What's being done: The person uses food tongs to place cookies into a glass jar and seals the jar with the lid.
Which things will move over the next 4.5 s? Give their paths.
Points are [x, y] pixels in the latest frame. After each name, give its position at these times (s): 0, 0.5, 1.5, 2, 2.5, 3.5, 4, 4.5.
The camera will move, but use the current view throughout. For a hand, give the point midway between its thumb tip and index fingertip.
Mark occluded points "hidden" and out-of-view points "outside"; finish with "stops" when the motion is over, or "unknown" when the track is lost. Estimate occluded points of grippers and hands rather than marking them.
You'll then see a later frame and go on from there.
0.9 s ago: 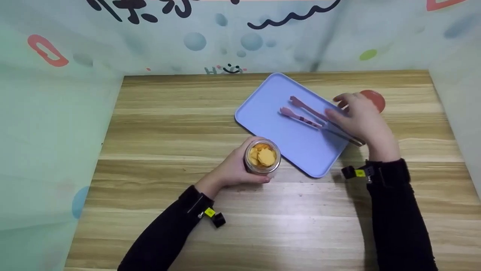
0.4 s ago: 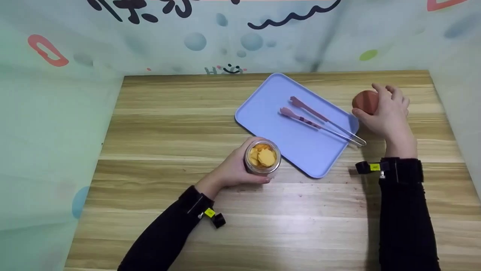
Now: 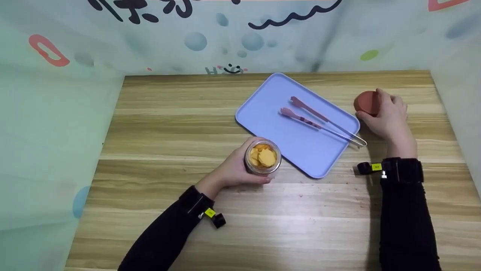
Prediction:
round reddish-brown jar lid: [368, 104] [342, 94] [264, 155] stops
right hand: [367, 94] [338, 92] [261, 151] [260, 152] [260, 153] stops

